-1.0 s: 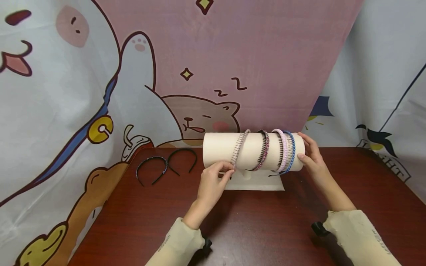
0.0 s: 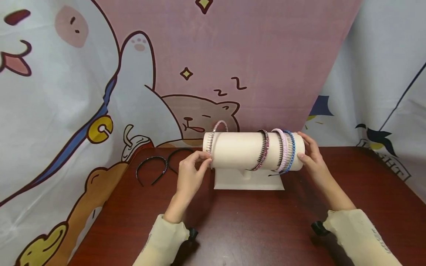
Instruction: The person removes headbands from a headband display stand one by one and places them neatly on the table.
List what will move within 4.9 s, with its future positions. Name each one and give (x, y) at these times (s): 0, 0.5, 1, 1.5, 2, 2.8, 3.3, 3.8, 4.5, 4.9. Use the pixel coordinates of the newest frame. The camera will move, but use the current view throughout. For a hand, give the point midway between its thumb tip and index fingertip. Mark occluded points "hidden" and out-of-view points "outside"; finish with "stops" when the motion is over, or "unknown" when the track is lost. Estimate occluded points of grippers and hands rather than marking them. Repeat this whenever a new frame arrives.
thin pale pink beaded headband: (212, 135) (188, 132) (157, 150) (143, 177) (137, 178) (131, 185) (131, 184) (132, 184) (126, 186) (126, 186)
left hand: (215, 158) (192, 153) (168, 168) (149, 188) (146, 196) (146, 204) (143, 204) (143, 197) (152, 187) (156, 182)

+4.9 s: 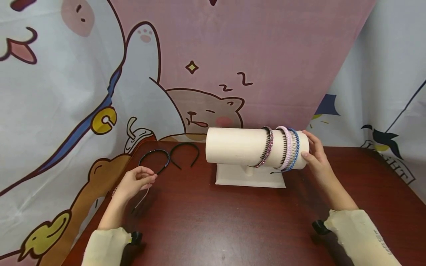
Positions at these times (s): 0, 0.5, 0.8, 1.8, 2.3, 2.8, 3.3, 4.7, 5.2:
black headband with magenta rhinestones: (270, 144) (270, 144) (270, 144) (270, 144) (270, 144) (270, 144) (267, 144) (259, 143) (247, 141)
left hand: (158, 176) (166, 169) (174, 166) (209, 160) (232, 160) (252, 161) (265, 168) (260, 166) (243, 160)

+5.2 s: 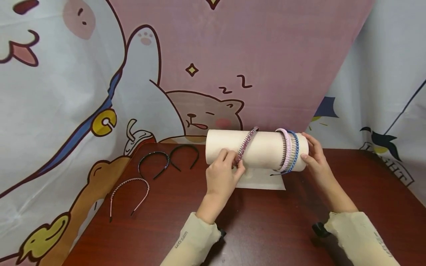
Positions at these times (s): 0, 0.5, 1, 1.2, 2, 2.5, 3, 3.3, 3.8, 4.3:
black headband with magenta rhinestones: (246, 143) (236, 138) (225, 139) (219, 138) (189, 143) (179, 153) (180, 160) (181, 161) (181, 164) (181, 169)
left hand: (243, 162) (236, 158) (229, 156) (224, 154) (197, 151) (187, 163) (188, 173) (189, 174) (191, 177) (191, 184)

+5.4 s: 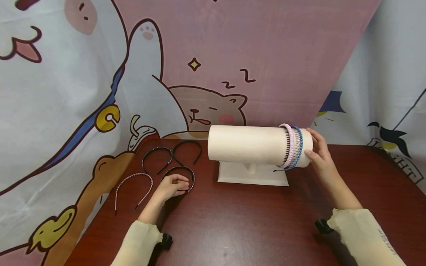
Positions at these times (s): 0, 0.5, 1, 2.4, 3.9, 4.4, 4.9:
black headband with magenta rhinestones: (185, 168) (171, 170) stops
left hand: (192, 183) (188, 171) (191, 150) (217, 133) stops
right hand: (313, 139) (313, 139) (312, 139) (312, 139) (318, 160) (297, 175) (290, 177)

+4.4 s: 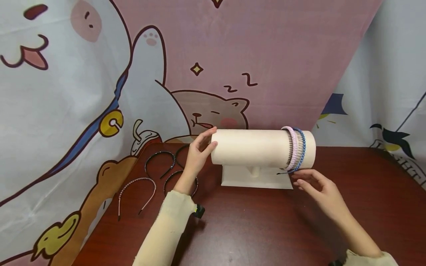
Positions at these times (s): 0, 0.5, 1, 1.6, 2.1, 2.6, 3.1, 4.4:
blue beaded headband: (304, 147) (304, 147) (305, 147) (313, 145) (327, 138) (358, 144) (340, 140) (351, 138)
right hand: (301, 178) (294, 180) (289, 177) (298, 178) (323, 173) (347, 169) (354, 172) (384, 169)

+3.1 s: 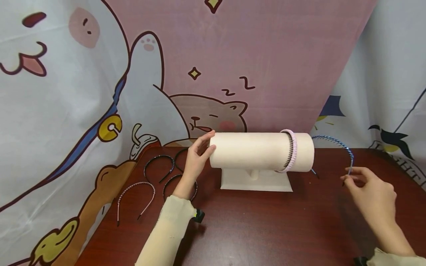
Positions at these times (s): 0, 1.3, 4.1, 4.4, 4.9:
blue beaded headband: (337, 142) (349, 139) (344, 154) stops
right hand: (353, 173) (383, 170) unknown

